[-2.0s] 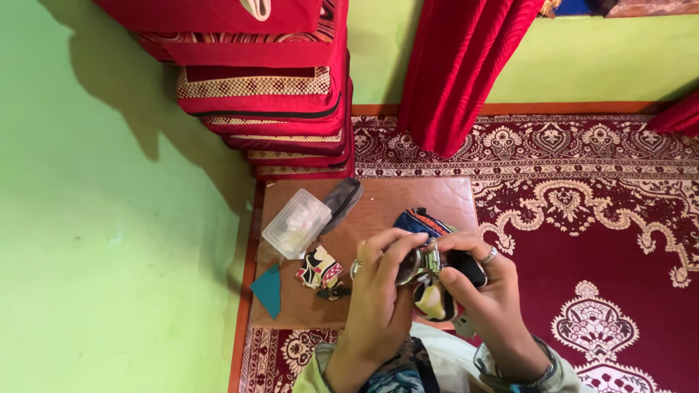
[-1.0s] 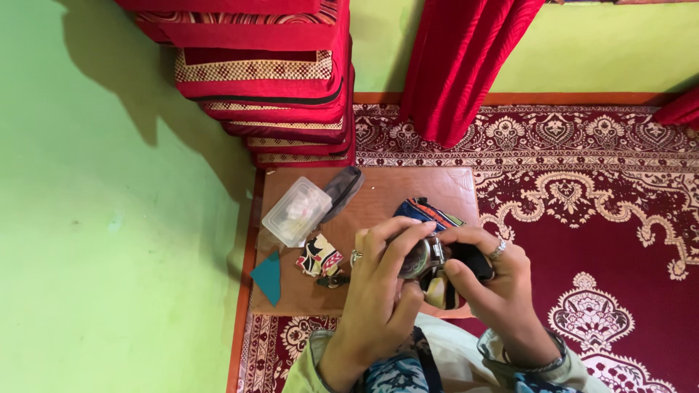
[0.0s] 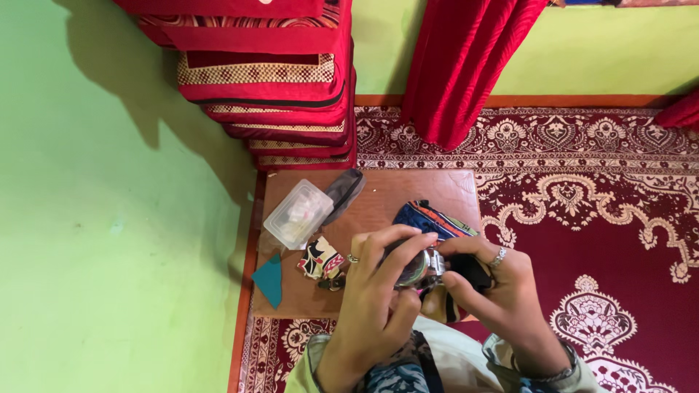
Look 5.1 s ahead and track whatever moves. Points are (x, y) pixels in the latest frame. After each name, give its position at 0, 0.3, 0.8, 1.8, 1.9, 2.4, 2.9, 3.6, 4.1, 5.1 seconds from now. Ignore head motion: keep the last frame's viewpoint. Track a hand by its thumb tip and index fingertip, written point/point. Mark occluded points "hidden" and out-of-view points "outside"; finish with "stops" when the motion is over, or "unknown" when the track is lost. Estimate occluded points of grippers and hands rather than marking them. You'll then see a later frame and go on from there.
silver metal wristwatch: (418, 267) (420, 269) (420, 268) (422, 269) (421, 269) (414, 267) (416, 262) (392, 252) (394, 254) (347, 238)
cream, black and red patterned cloth: (452, 288) (454, 290) (453, 292) (455, 288) (455, 287) (457, 285) (462, 269) (429, 246) (422, 247) (439, 293)
left hand: (409, 287)/(428, 233) (410, 289)/(429, 235) (410, 288)/(429, 236) (416, 293)/(434, 237) (421, 293)/(432, 237) (423, 290)/(413, 223) (431, 279)/(409, 219) (422, 275)/(371, 206) (418, 271)/(383, 204) (343, 223)/(337, 213)
right hand: (448, 274)/(447, 252) (451, 274)/(448, 250) (449, 275)/(447, 248) (453, 272)/(450, 246) (451, 271)/(448, 247) (444, 274)/(442, 246) (448, 260)/(440, 235) (412, 264)/(402, 242) (422, 261)/(407, 251) (413, 259)/(410, 263)

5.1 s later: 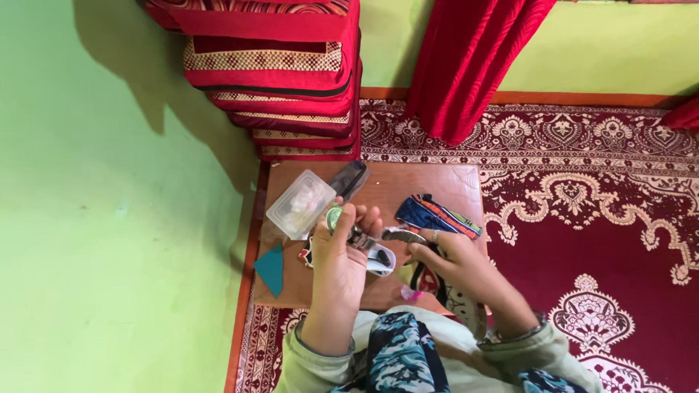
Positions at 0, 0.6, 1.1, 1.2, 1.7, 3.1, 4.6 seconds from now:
silver metal wristwatch: (349, 227) (373, 227) (362, 223) (361, 223) (342, 214) (397, 238) (377, 239)
cream, black and red patterned cloth: (439, 284) (439, 299) (457, 273) (459, 255) (378, 222) (427, 278) (387, 207)
left hand: (346, 211)/(340, 202) (346, 212)/(372, 200) (336, 215)/(367, 201) (336, 215)/(365, 199) (346, 213)/(371, 191) (393, 231)/(398, 224) (371, 239)/(379, 226)
right hand: (414, 250)/(411, 254) (413, 269)/(414, 267) (436, 228)/(442, 223) (452, 219)/(455, 213) (386, 258)/(360, 223) (428, 277)/(408, 230) (395, 231)/(384, 197)

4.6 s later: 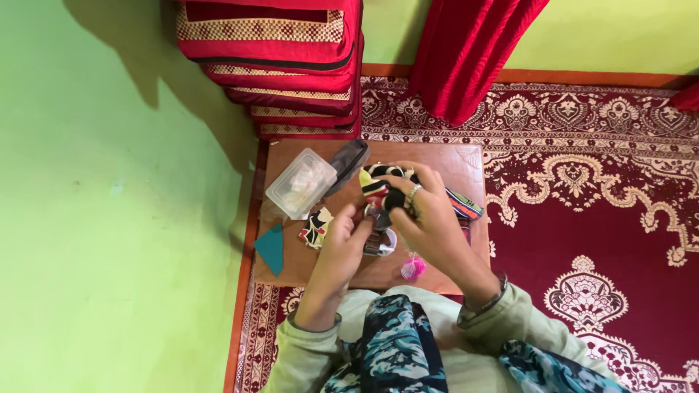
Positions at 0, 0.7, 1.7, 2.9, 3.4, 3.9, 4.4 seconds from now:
silver metal wristwatch: (377, 219) hidden hidden (459, 264) outside outside outside
cream, black and red patterned cloth: (387, 188) (372, 199) (402, 192) (410, 230) (410, 230) hidden hidden
left hand: (370, 219)/(378, 206) (353, 201)/(360, 178) (384, 213)/(391, 204) (445, 261)/(450, 249) (604, 381)/(612, 377) outside outside
right hand: (396, 211)/(384, 175) (377, 233)/(361, 197) (387, 208)/(388, 178) (451, 287)/(470, 251) outside/(614, 384) outside outside

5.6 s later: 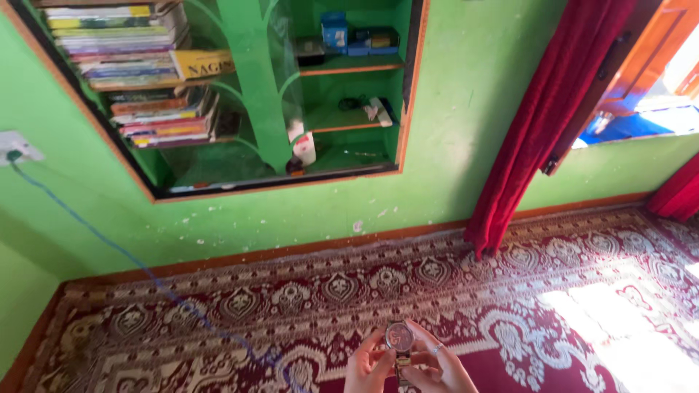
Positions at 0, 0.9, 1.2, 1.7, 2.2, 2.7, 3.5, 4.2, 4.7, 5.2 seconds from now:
silver metal wristwatch: (400, 340) (416, 108) (409, 54) (397, 48) (404, 50) (409, 52) hidden hidden hidden hidden
left hand: (391, 350)/(385, 328) (405, 113)/(407, 113) (399, 62)/(400, 61) (397, 68)/(405, 68) (401, 93)/(401, 84) (343, 110)/(335, 113) outside outside outside unknown
right hand: (405, 370)/(408, 322) (423, 124)/(421, 104) (415, 72)/(414, 51) (403, 49)/(398, 38) (406, 67)/(404, 51) (368, 125)/(368, 97) (364, 301)/(319, 288) outside outside unknown

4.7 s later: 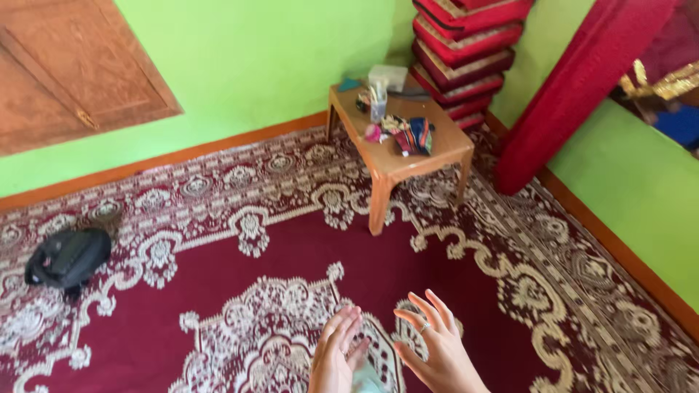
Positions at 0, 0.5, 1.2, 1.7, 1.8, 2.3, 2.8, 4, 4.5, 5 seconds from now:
cream, black and red patterned cloth: (393, 126) (393, 126) (393, 126) (393, 126) (393, 126) (393, 126) (400, 126) (410, 62) (384, 17) (396, 13)
black wristwatch: (363, 106) (363, 106) (363, 106) (363, 106) (363, 106) (363, 106) (365, 106) (358, 31) (362, 7) (374, 27)
left hand: (338, 326)/(347, 309) (349, 173)/(355, 177) (347, 88)/(353, 98) (344, 53)/(350, 62) (347, 66)/(351, 75) (357, 111)/(359, 119) (371, 115)/(357, 106) (353, 37)/(364, 39) (359, 11)/(369, 16) (371, 30)/(378, 36)
right hand: (396, 346)/(396, 310) (382, 183)/(386, 161) (359, 76)/(357, 65) (347, 55)/(351, 51) (350, 60)/(353, 57) (382, 117)/(386, 117) (399, 127)/(410, 119) (415, 58)/(417, 62) (378, 14)/(388, 16) (393, 6)/(399, 11)

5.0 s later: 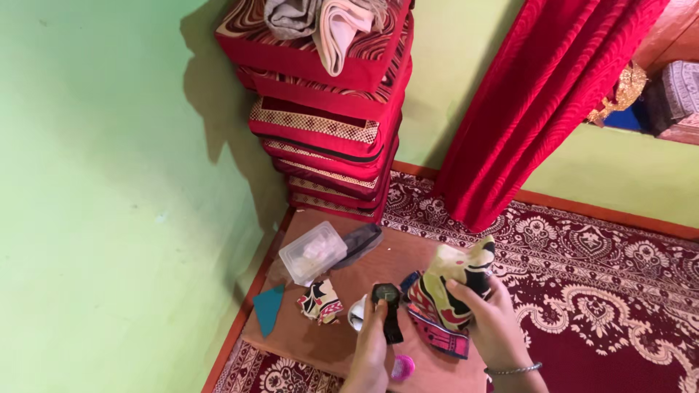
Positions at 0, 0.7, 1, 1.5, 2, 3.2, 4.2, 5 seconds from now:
cream, black and red patterned cloth: (457, 282) (441, 293) (440, 300) (428, 262) (409, 255) (404, 254) (382, 275) (415, 270)
black wristwatch: (386, 299) (400, 284) (407, 276) (419, 305) (395, 293) (391, 289) (378, 239) (392, 281)
left hand: (380, 304)/(379, 288) (397, 291)/(412, 280) (400, 288)/(394, 261) (413, 278)/(420, 257) (391, 266)/(402, 249) (384, 261)/(398, 243) (366, 253)/(373, 231) (387, 270)/(399, 258)
right hand: (457, 285)/(455, 272) (447, 289)/(459, 264) (448, 296)/(451, 293) (433, 281)/(438, 263) (407, 290)/(405, 262) (400, 282)/(402, 255) (379, 310)/(374, 282) (413, 260)/(415, 236)

